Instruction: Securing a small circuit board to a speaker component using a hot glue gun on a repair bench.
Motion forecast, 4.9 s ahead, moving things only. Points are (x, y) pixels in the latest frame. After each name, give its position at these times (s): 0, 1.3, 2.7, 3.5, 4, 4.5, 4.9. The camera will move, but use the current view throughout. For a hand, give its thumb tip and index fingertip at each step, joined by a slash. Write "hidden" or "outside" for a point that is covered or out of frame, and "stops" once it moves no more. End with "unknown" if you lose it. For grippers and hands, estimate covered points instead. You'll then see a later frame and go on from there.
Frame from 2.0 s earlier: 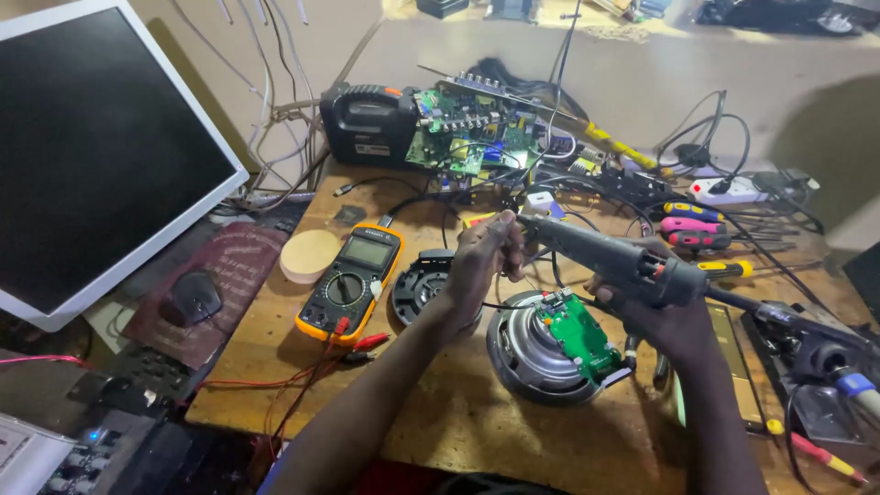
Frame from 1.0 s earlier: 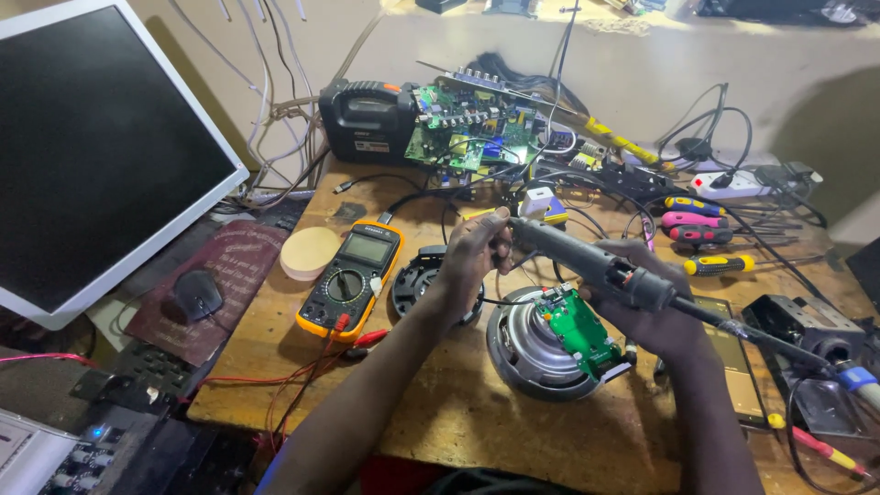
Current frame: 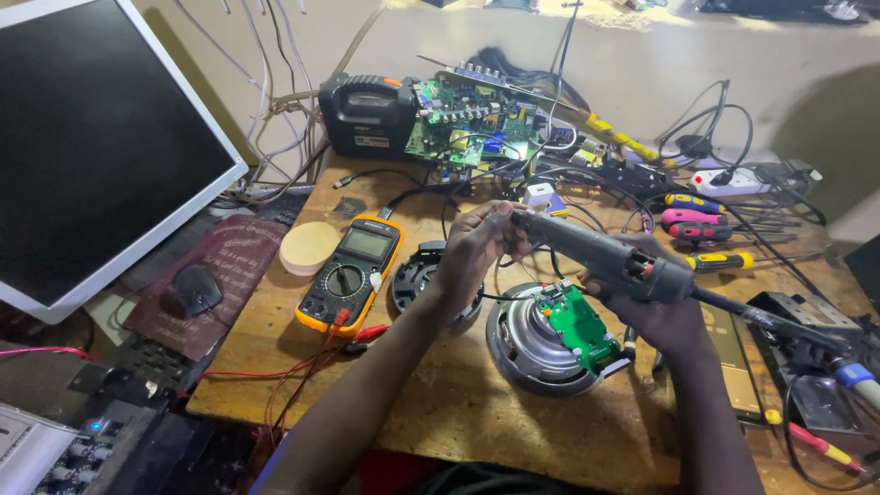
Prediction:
grey hot glue gun: (616, 261) (616, 262) (616, 263) (612, 269) (611, 268) (599, 272) (614, 267)
left hand: (506, 206)/(527, 210) (506, 205)/(527, 209) (507, 206)/(528, 210) (504, 218)/(527, 211) (505, 218)/(527, 212) (504, 227)/(519, 228) (507, 225)/(528, 224)

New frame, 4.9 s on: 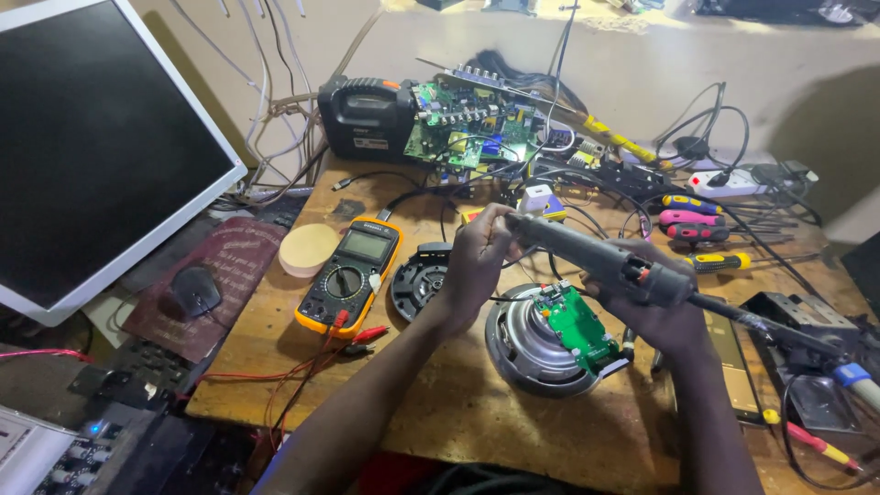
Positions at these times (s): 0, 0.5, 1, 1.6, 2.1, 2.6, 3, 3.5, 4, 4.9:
grey hot glue gun: (610, 264) (622, 261) (632, 254) (627, 258) (616, 258) (619, 261) (620, 260) (640, 252) (647, 240) (647, 238)
left hand: (504, 223)/(525, 222) (508, 211)/(519, 213) (512, 212)/(522, 214) (509, 211)/(515, 214) (502, 216)/(501, 218) (499, 225)/(506, 223) (499, 227)/(503, 225) (497, 236)/(494, 243) (525, 233)/(507, 247) (515, 239)/(509, 254)
right hand: (591, 294)/(598, 254) (596, 312)/(606, 255) (613, 292)/(620, 256) (583, 283)/(600, 257) (607, 273)/(613, 257) (585, 289)/(599, 276) (595, 280)/(604, 272) (600, 267)/(609, 259) (607, 264)/(621, 252) (622, 261)/(628, 249)

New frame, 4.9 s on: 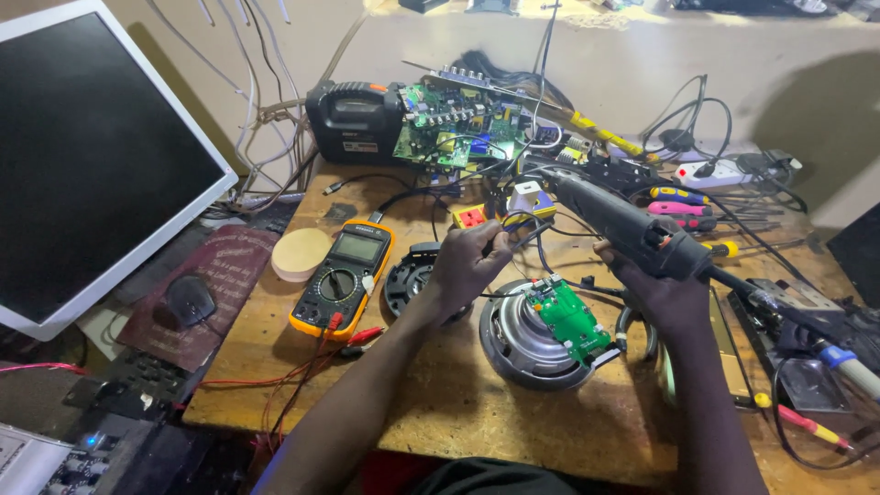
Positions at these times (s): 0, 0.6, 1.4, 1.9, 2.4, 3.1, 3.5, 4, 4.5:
grey hot glue gun: (634, 232) (635, 235) (665, 238) (640, 251) (636, 252) (639, 253) (652, 233) (620, 259) (619, 246)
small green circuit board: (571, 319) (571, 319) (571, 319) (571, 319) (571, 319) (571, 319) (571, 319) (573, 326) (561, 277)
left hand: (505, 238)/(500, 253) (519, 250)/(525, 217) (557, 305)/(562, 253) (514, 220)/(530, 213) (518, 224)/(525, 207) (520, 219)/(526, 204) (544, 308)/(549, 254) (537, 331)/(548, 279) (532, 288)/(526, 237)
right hand: (611, 256)/(616, 244) (601, 256)/(617, 240) (608, 264)/(626, 247) (597, 286)/(600, 264) (591, 294)/(601, 270) (587, 292)/(600, 266) (603, 266)/(611, 247) (607, 280)/(623, 237) (610, 267)/(628, 226)

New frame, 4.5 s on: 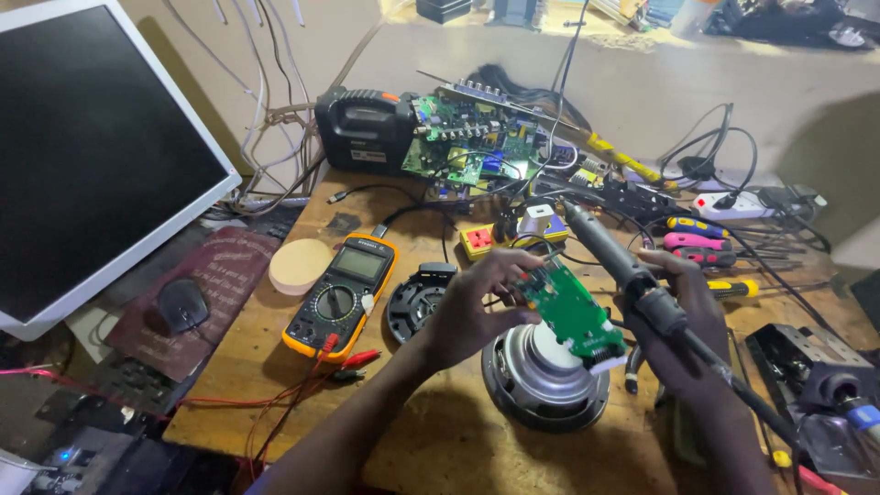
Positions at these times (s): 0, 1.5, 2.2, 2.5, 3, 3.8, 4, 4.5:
grey hot glue gun: (633, 279) (569, 354) stops
small green circuit board: (572, 312) (569, 240) (573, 239) (577, 241) (577, 242) (578, 242) (581, 243) (598, 250)
left hand: (539, 319)/(536, 266) (542, 267)/(521, 204) (513, 250)/(520, 245) (509, 254)/(519, 258) (508, 259)/(517, 260) (513, 260)/(517, 260) (517, 261)/(522, 262) (523, 289)/(530, 271)
right hand: (622, 301)/(644, 260) (595, 250)/(594, 224) (607, 251)/(608, 223) (602, 254)/(604, 234) (603, 256)/(605, 230) (605, 256)/(607, 231) (610, 254)/(610, 232) (625, 251)/(618, 235)

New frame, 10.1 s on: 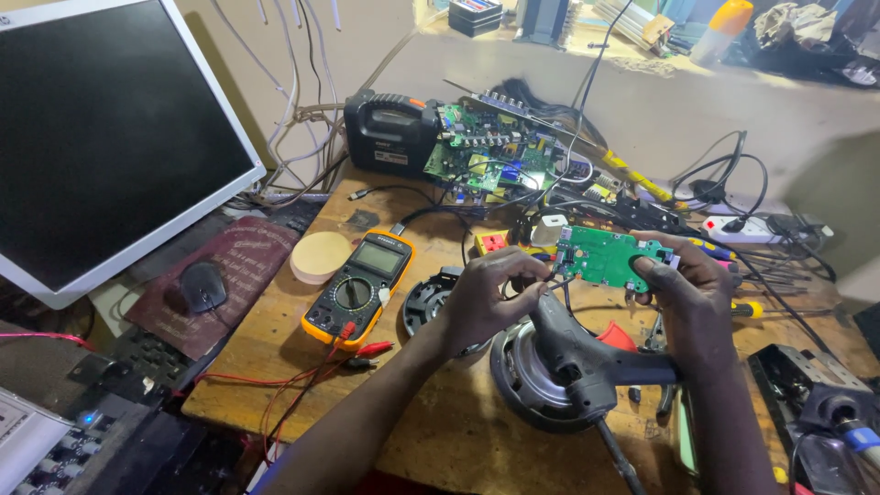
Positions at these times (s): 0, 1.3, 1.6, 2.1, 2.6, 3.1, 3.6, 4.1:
grey hot glue gun: (577, 359) (577, 359) (577, 359) (577, 359) (577, 359) (577, 359) (577, 359) (640, 289)
small green circuit board: (613, 258) (616, 264) (618, 263) (616, 261) (612, 261) (512, 191) (493, 220) (479, 202)
left hand: (543, 286)/(547, 279) (546, 285)/(550, 282) (546, 285)/(553, 281) (541, 274)/(547, 271) (567, 259)/(575, 250) (497, 222)/(495, 225) (492, 231)/(475, 219) (494, 229)/(484, 216)
right hand: (641, 263)/(633, 240) (646, 268)/(637, 242) (646, 267)/(637, 243) (645, 267)/(639, 239) (639, 263)/(637, 232) (633, 306)/(605, 276) (642, 404)/(588, 319) (640, 334)/(620, 280)

